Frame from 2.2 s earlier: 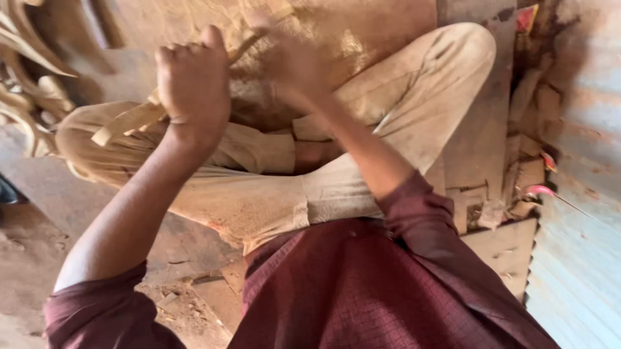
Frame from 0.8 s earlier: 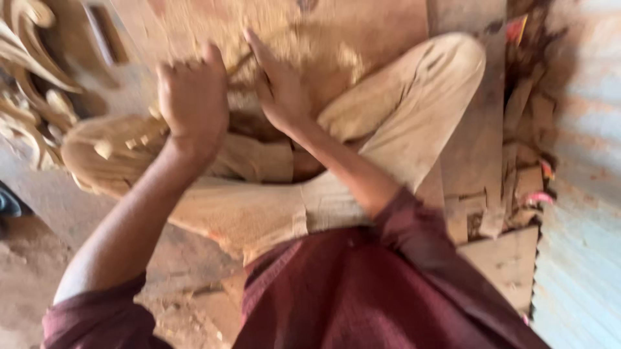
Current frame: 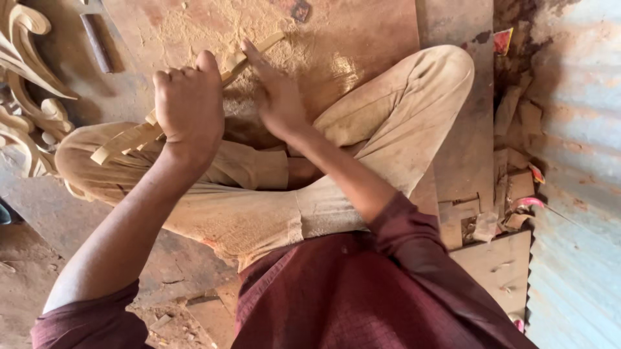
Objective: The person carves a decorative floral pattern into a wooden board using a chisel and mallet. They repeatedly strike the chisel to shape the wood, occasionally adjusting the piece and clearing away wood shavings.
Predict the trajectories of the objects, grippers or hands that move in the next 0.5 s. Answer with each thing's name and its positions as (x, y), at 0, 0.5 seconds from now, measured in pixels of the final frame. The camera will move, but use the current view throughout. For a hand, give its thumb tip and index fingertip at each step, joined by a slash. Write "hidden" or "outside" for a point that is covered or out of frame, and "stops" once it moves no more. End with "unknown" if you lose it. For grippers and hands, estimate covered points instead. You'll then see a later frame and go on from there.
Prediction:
pale carved wooden floral piece: (194, 95) (183, 85)
left hand: (202, 81)/(196, 79) (198, 75)/(187, 53)
right hand: (272, 81)/(255, 42) (292, 53)/(265, 12)

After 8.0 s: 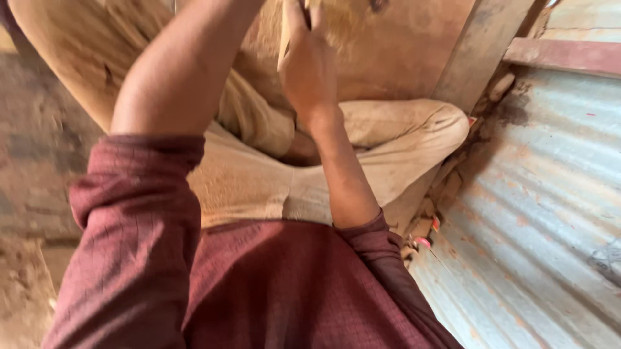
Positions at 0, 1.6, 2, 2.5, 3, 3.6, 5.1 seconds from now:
folded dark maroon sandpaper: (307, 16) (297, 43) (295, 22) (314, 24) (310, 34) (298, 1) (303, 7)
right hand: (302, 52)/outside (297, 58)/(293, 1) (291, 50)/(296, 1) (302, 41)/outside (302, 50)/(306, 1) (293, 15)/outside (293, 27)/outside

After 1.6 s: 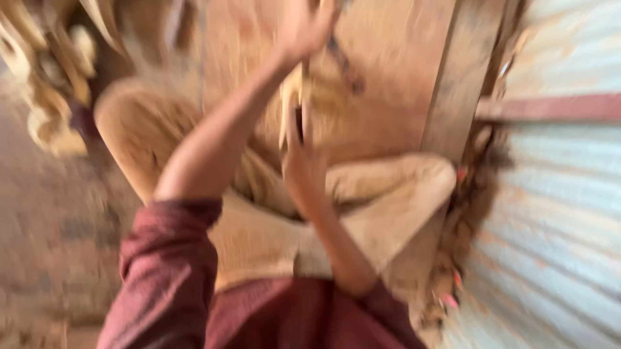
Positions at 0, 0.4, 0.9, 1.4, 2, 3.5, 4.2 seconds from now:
pale carved wooden floral piece: (296, 68) (304, 57) (314, 48) (310, 48) (294, 49) (303, 55) (309, 41)
folded dark maroon sandpaper: (298, 124) (295, 109) (311, 109) (308, 116) (297, 94) (301, 98) (306, 94)
left hand: outside/(343, 4) outside outside outside outside outside outside
right hand: (299, 135)/(292, 95) (294, 130)/(295, 94) (303, 122)/(305, 89) (303, 129)/(302, 94) (294, 104)/(287, 80) (294, 112)/(288, 86) (301, 113)/(296, 90)

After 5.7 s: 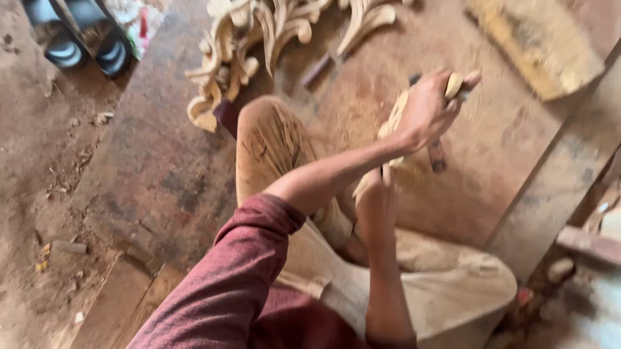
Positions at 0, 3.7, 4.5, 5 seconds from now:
pale carved wooden floral piece: (403, 126) hidden (387, 132) (389, 136)
right hand: (370, 183)/(373, 163) (368, 172)/(368, 175) (365, 168)/(365, 173) (366, 165)/(363, 174)

